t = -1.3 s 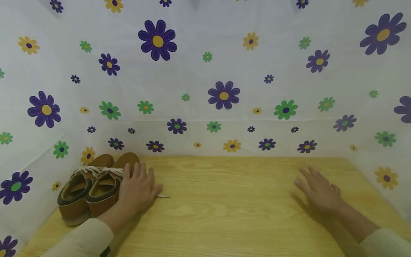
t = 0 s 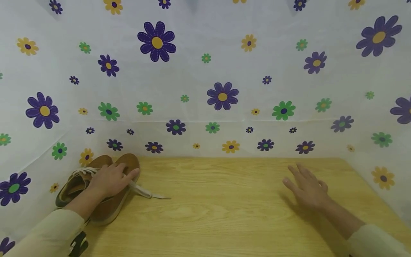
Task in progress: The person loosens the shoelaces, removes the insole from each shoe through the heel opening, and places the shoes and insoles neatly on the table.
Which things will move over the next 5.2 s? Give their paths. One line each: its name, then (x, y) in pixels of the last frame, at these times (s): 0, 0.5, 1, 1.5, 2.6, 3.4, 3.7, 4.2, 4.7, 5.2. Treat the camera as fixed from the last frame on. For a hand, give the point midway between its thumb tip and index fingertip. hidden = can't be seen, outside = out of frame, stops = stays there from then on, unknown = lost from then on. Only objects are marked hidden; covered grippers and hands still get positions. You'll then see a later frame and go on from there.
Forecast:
brown leather shoe with white laces: (116, 186) (116, 186) (116, 186) (119, 186) (136, 189) (151, 193) (151, 193) (156, 192) (161, 190) (171, 190)
left hand: (131, 166) (132, 166) (133, 166) (134, 167) (138, 168) (147, 166) (148, 166) (150, 166) (154, 165) (162, 164)
right hand: (275, 169) (268, 168) (264, 168) unknown

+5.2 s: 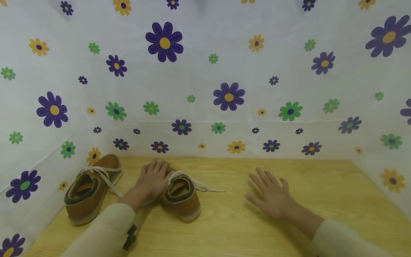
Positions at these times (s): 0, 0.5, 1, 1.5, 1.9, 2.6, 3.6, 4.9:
brown leather shoe with white laces: (177, 189) (184, 189) (190, 190) (196, 190) (200, 190) (209, 190) (217, 191) (217, 197)
left hand: (168, 164) (174, 164) (178, 164) (183, 164) (187, 164) (193, 165) (193, 179) unknown
right hand: (239, 179) (235, 180) (232, 181) (230, 181) unknown

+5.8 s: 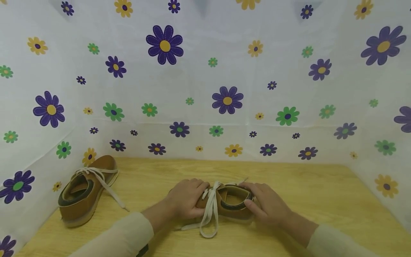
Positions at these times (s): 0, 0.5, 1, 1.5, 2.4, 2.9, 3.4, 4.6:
right hand: (234, 188) (239, 183) (232, 190) (231, 192) (231, 193) (242, 185) (240, 195) (244, 186)

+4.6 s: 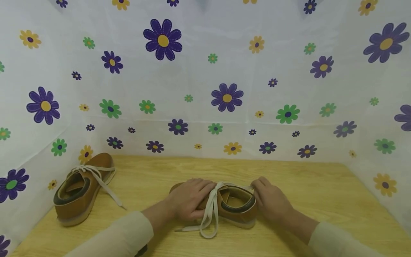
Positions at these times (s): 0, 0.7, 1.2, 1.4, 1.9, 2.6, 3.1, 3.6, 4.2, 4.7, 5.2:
right hand: (243, 184) (244, 189) (248, 193) (252, 192) (255, 191) (260, 193) stops

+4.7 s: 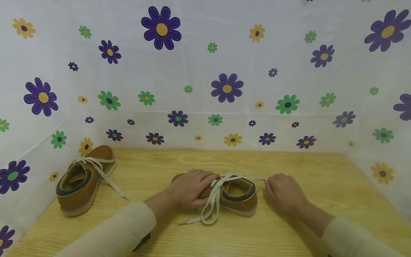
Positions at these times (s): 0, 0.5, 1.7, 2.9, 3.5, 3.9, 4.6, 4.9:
right hand: (259, 183) (259, 182) (261, 185) (256, 175) (244, 181) (230, 169) (223, 173) (223, 171)

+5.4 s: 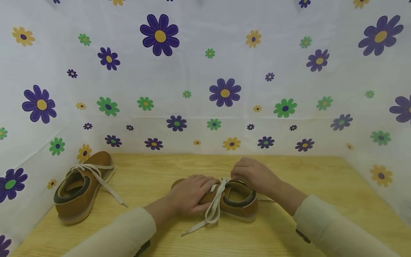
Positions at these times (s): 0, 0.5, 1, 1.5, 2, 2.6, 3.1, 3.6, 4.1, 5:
right hand: (224, 175) (226, 173) (231, 176) (236, 180) (237, 180) (238, 180) (238, 180) (241, 183) (242, 184) (246, 185)

